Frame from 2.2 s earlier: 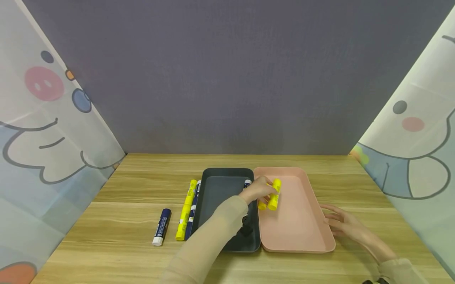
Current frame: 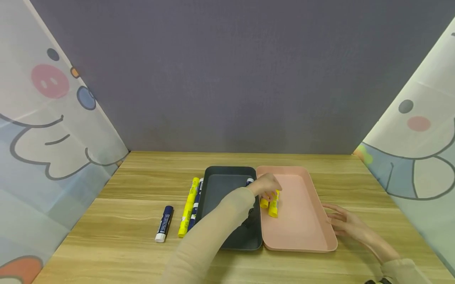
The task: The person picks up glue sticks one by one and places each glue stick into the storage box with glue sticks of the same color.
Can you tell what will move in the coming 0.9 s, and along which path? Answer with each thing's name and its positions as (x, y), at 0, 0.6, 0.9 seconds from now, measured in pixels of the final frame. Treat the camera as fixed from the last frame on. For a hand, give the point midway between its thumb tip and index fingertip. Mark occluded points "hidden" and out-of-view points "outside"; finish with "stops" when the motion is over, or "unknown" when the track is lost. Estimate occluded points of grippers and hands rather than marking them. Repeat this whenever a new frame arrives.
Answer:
left hand: (283, 193) (273, 184) (264, 182)

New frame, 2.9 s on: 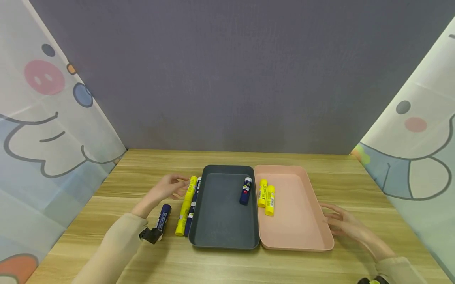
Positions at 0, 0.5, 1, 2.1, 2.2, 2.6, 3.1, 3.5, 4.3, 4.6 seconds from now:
navy glue stick with white end: (162, 221) (162, 221) (162, 221) (161, 222) (161, 222) (162, 222) (163, 222) (164, 219) (172, 205) (178, 201)
left hand: (184, 184) (173, 193) (162, 203) (157, 220) (157, 220) (157, 222) (158, 222) (159, 219) (167, 205) (174, 201)

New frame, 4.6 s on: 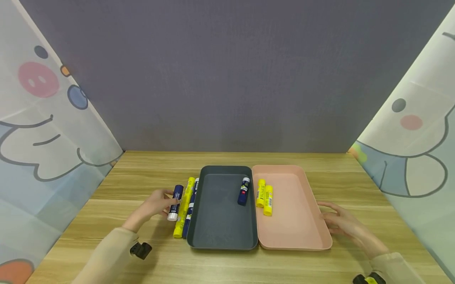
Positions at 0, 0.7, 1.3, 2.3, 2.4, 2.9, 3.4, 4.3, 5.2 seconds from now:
navy glue stick with white end: (176, 203) (189, 195) (201, 189) (222, 185) (224, 185) (228, 186) (228, 187) (229, 188) (233, 188)
left hand: (171, 202) (186, 192) (199, 186) (221, 183) (222, 183) (227, 185) (228, 186) (229, 188) (226, 182)

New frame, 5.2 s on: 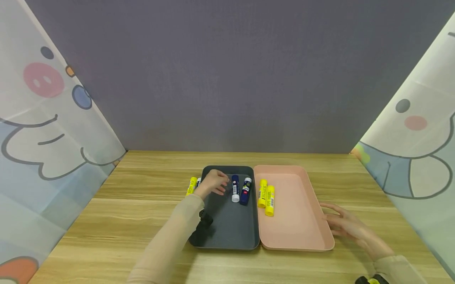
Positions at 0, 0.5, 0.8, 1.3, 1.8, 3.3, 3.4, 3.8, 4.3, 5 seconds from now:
left hand: (227, 182) (223, 179) (216, 177) (205, 177) (196, 178) (186, 188) (187, 188) (188, 190) (189, 191) (186, 184)

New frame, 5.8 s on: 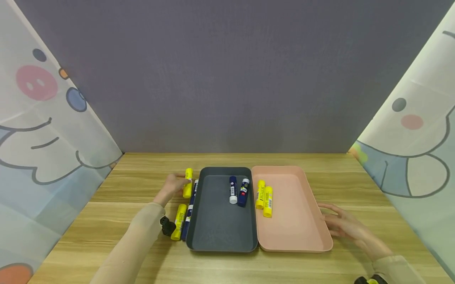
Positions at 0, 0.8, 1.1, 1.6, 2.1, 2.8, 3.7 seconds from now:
yellow glue stick: (188, 183) (196, 179) (201, 178) (213, 178) (225, 179) (239, 181) (256, 185)
left hand: (184, 180) (193, 176) (199, 175) (212, 175) (224, 176) (239, 178) (258, 182)

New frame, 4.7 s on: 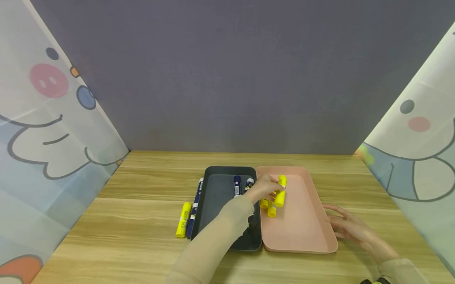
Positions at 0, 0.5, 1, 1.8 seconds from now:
yellow glue stick: (281, 191) (285, 194) (290, 198) (292, 204)
left hand: (284, 190) (288, 193) (292, 196) (296, 203)

